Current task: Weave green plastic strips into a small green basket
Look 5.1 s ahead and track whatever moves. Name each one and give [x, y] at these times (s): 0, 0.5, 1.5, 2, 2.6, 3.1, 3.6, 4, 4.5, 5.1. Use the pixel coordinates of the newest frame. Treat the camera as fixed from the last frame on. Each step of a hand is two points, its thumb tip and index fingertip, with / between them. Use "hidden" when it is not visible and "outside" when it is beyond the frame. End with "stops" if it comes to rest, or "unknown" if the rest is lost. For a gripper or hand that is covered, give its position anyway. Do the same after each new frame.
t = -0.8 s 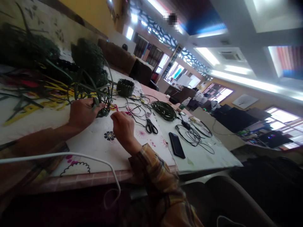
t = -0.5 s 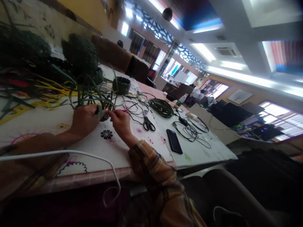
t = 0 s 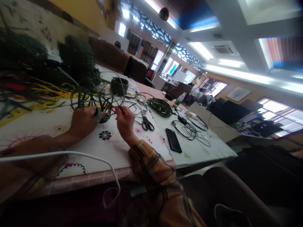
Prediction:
partly woven green basket: [98, 111] [99, 111] [99, 112] [96, 110] [96, 111] [97, 111] [96, 112] [95, 113] [105, 110] [106, 112]
green plastic weaving strip: [120, 104] [119, 107] [114, 104] [109, 115] [119, 111] [120, 111] [119, 110] [120, 109] [126, 108] [127, 109]
right hand: [115, 107]/[117, 115] [125, 104]/[122, 110] [106, 108]/[112, 115] [97, 117]/[99, 119] [113, 110]/[116, 113] [112, 114]/[116, 115] [109, 112]/[109, 106] [110, 111]/[111, 116] [118, 108]/[119, 113] [117, 109]/[119, 114]

